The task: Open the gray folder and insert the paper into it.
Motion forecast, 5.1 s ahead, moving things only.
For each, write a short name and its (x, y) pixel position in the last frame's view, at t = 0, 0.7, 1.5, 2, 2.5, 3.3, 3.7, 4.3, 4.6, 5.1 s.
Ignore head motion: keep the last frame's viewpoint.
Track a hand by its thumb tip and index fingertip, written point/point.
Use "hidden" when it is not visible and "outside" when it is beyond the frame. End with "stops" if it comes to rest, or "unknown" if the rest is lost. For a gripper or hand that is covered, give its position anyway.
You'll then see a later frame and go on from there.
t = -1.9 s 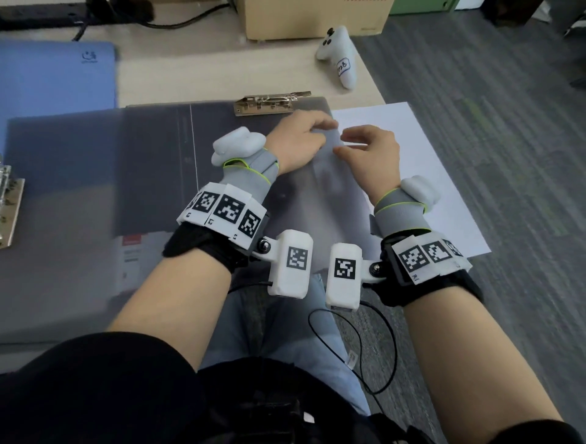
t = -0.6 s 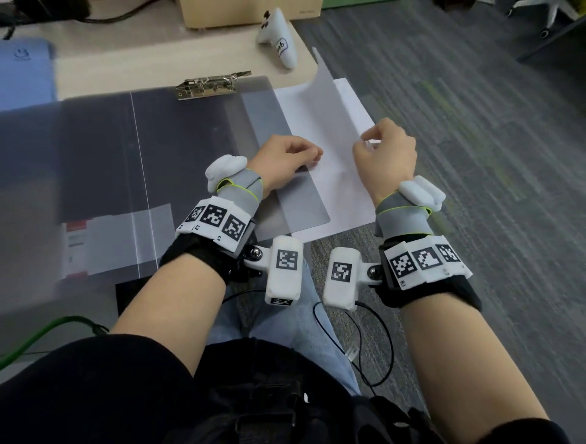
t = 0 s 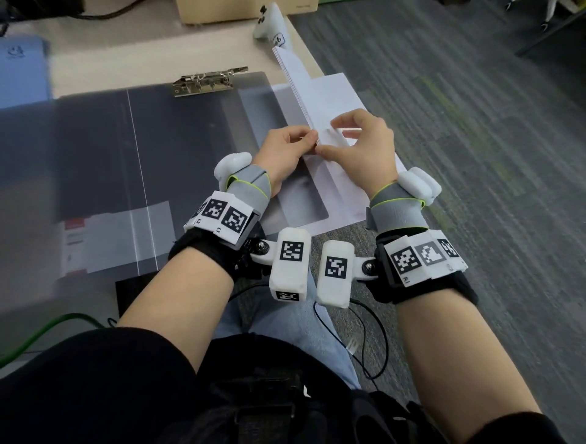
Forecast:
white paper sheets: (319, 128) (333, 133) (325, 101) (232, 35) (170, 47) (213, 175) (205, 168) (201, 161) (202, 162) (202, 156)
left hand: (315, 135)/(319, 145) (309, 132)/(316, 139) (267, 151)/(286, 129) (171, 43)/(182, 33) (127, 61)/(124, 57) (152, 158)/(153, 125) (150, 156)/(154, 146) (159, 150)/(157, 151) (164, 149)/(149, 150) (175, 150)/(143, 108)
right hand: (312, 143)/(331, 124) (364, 136)/(365, 114) (385, 115)/(390, 93) (329, 61)/(331, 24) (251, 76)/(257, 80) (292, 146)/(290, 124) (290, 135)/(287, 117) (272, 143)/(280, 137) (278, 138)/(288, 132) (258, 115)/(264, 113)

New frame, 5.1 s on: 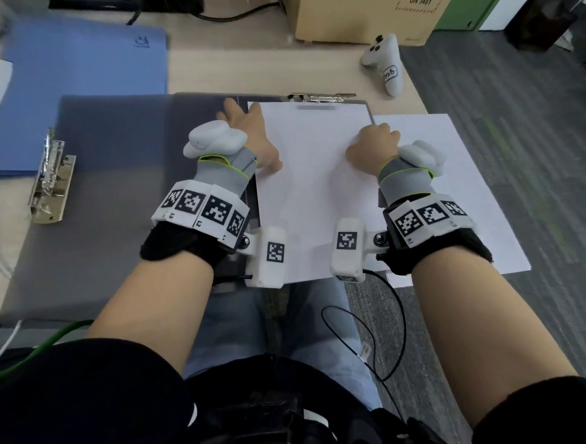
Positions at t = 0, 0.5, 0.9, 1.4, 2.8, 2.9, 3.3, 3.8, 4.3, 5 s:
gray clip folder: (169, 174) (166, 154) (160, 155) (160, 168) (217, 180) stops
white paper sheets: (316, 183) (309, 167) (290, 151) (297, 165) (359, 199) stops
stack of white paper: (453, 183) (453, 183) (453, 183) (453, 183) (453, 183) (453, 183) (453, 183) (435, 187) (442, 181) (440, 167)
left hand: (277, 166)/(255, 119) (291, 141)/(292, 115) (287, 121)/(290, 112) (278, 133)/(289, 114) (358, 167)/(356, 156) (377, 175)/(380, 164) (430, 209)/(437, 199) (428, 212)/(433, 207) (441, 201)/(433, 205) (446, 188)/(447, 194)
right hand: (362, 146)/(363, 143) (314, 95)/(329, 103) (305, 59)/(294, 81) (290, 94)/(298, 90) (378, 141)/(372, 131) (398, 155)/(394, 144) (463, 204)/(483, 190) (462, 219)/(500, 208) (493, 196)/(490, 188) (447, 197)/(467, 190)

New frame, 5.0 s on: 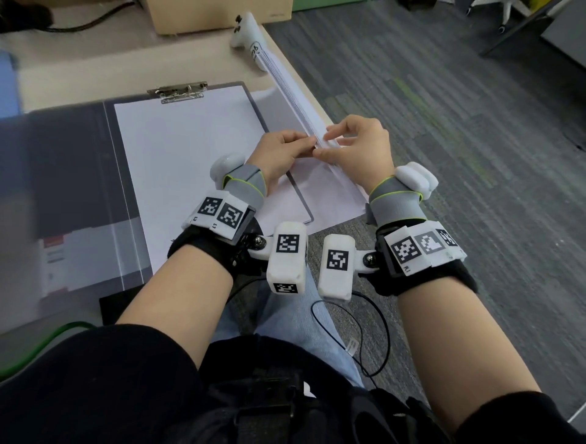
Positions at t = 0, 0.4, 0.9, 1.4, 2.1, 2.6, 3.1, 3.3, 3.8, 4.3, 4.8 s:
gray clip folder: (119, 192) (119, 192) (119, 192) (119, 192) (119, 192) (114, 192) (101, 194) (101, 188) stops
white paper sheets: hidden hidden hidden hidden hidden hidden hidden hidden (307, 140) (297, 123) (276, 56)
stack of white paper: (307, 124) (308, 126) (328, 144) (319, 132) (323, 147) (315, 155) (311, 156) (315, 155) (303, 157) stops
left hand: (314, 141)/(316, 146) (313, 147)/(313, 153) (308, 145)/(305, 152) (315, 144)/(311, 149) (313, 168)/(317, 160) (279, 148)/(289, 158) (250, 140)/(272, 147) (267, 159)/(279, 168) (309, 142)/(310, 150) (303, 127)/(306, 139) (226, 75)/(224, 57)
right hand: (311, 148)/(325, 137) (313, 149)/(327, 137) (342, 134)/(354, 122) (299, 151)/(332, 142) (360, 158)/(353, 139) (362, 166)/(358, 148) (360, 169)/(361, 146) (363, 170)/(363, 144) (334, 155)/(320, 141) (298, 161)/(319, 122) (349, 70)/(349, 21)

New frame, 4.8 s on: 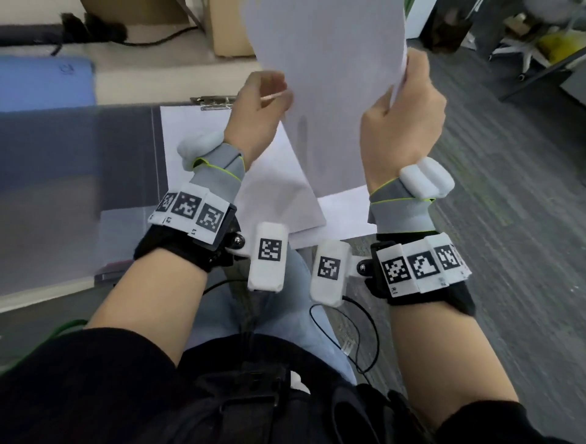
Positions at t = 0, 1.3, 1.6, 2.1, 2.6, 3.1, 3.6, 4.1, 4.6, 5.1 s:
gray clip folder: (146, 183) (146, 183) (146, 183) (146, 183) (146, 183) (146, 183) (154, 140) (146, 140) stops
white paper sheets: (334, 82) (100, 146) (82, 174) (66, 178) (52, 191) (50, 197) (73, 197) stops
left hand: (286, 94)/(284, 79) (4, 164)/(0, 143) outside outside outside outside outside outside outside outside
right hand: (398, 99)/(400, 60) (149, 151)/(149, 137) (130, 176)/(130, 162) (128, 180)/(136, 172) (111, 186)/(106, 177) (97, 188)/(120, 163) (89, 202)/(141, 157) (91, 203)/(149, 163) stops

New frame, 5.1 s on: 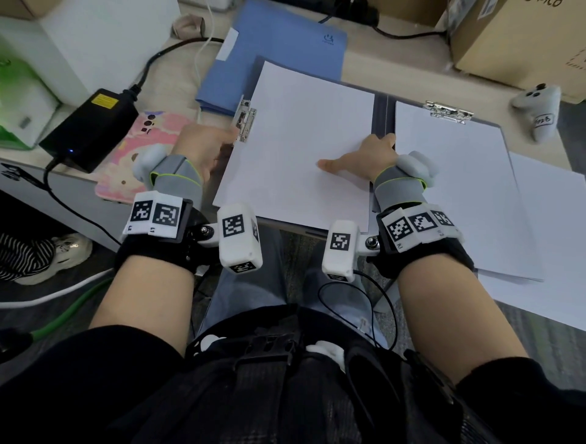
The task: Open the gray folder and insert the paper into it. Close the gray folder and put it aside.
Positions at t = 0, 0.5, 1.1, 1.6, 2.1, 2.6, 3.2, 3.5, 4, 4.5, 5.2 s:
gray clip folder: (383, 128) (382, 129) (393, 144) (507, 140) (491, 189) (476, 186) (442, 124) (388, 78) (291, 45) (279, 43) (286, 51)
white paper sheets: (302, 146) (302, 147) (360, 108) hidden hidden hidden hidden hidden hidden hidden hidden
left hand: (240, 135)/(237, 139) (240, 134)/(232, 145) (320, 61)/(339, 40) (442, 153)/(461, 123) (431, 190)/(430, 170) (425, 190)/(403, 174) (380, 113)/(383, 111) (330, 87)/(327, 81) (233, 45)/(218, 40) (216, 57)/(215, 53) (307, 94)/(307, 85)
right hand: (318, 161)/(371, 147) (317, 160)/(374, 145) (355, 125)/(357, 147) (502, 144)/(473, 132) outside (547, 235)/(536, 237) (501, 175)/(503, 171) (441, 124)/(442, 112) (343, 95)/(349, 86) (333, 95)/(335, 108) (374, 117)/(368, 127)

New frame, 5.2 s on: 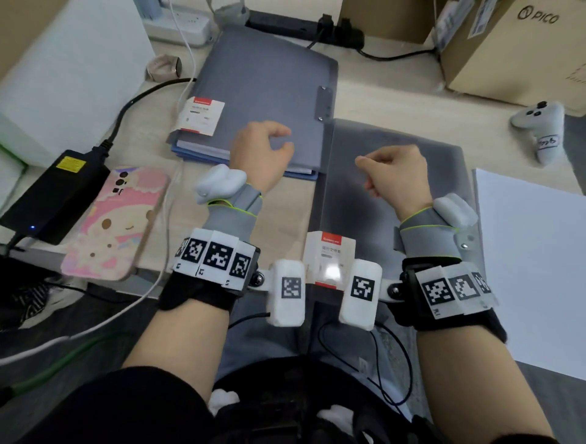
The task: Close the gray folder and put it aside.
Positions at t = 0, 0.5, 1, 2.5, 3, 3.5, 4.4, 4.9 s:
gray clip folder: (380, 211) (398, 227) (431, 250) (351, 242) (264, 237) (260, 236) (289, 236) (301, 234)
left hand: (287, 140)/(287, 128) (343, 197)/(333, 186) (340, 197)/(337, 184) unknown
right hand: (361, 158)/(356, 168) (447, 215)/(447, 209) (497, 247)/(498, 249) (334, 110)/(329, 84) (230, 149)/(230, 131) (217, 181)/(252, 145) (259, 192)/(298, 148) (259, 199)/(297, 149)

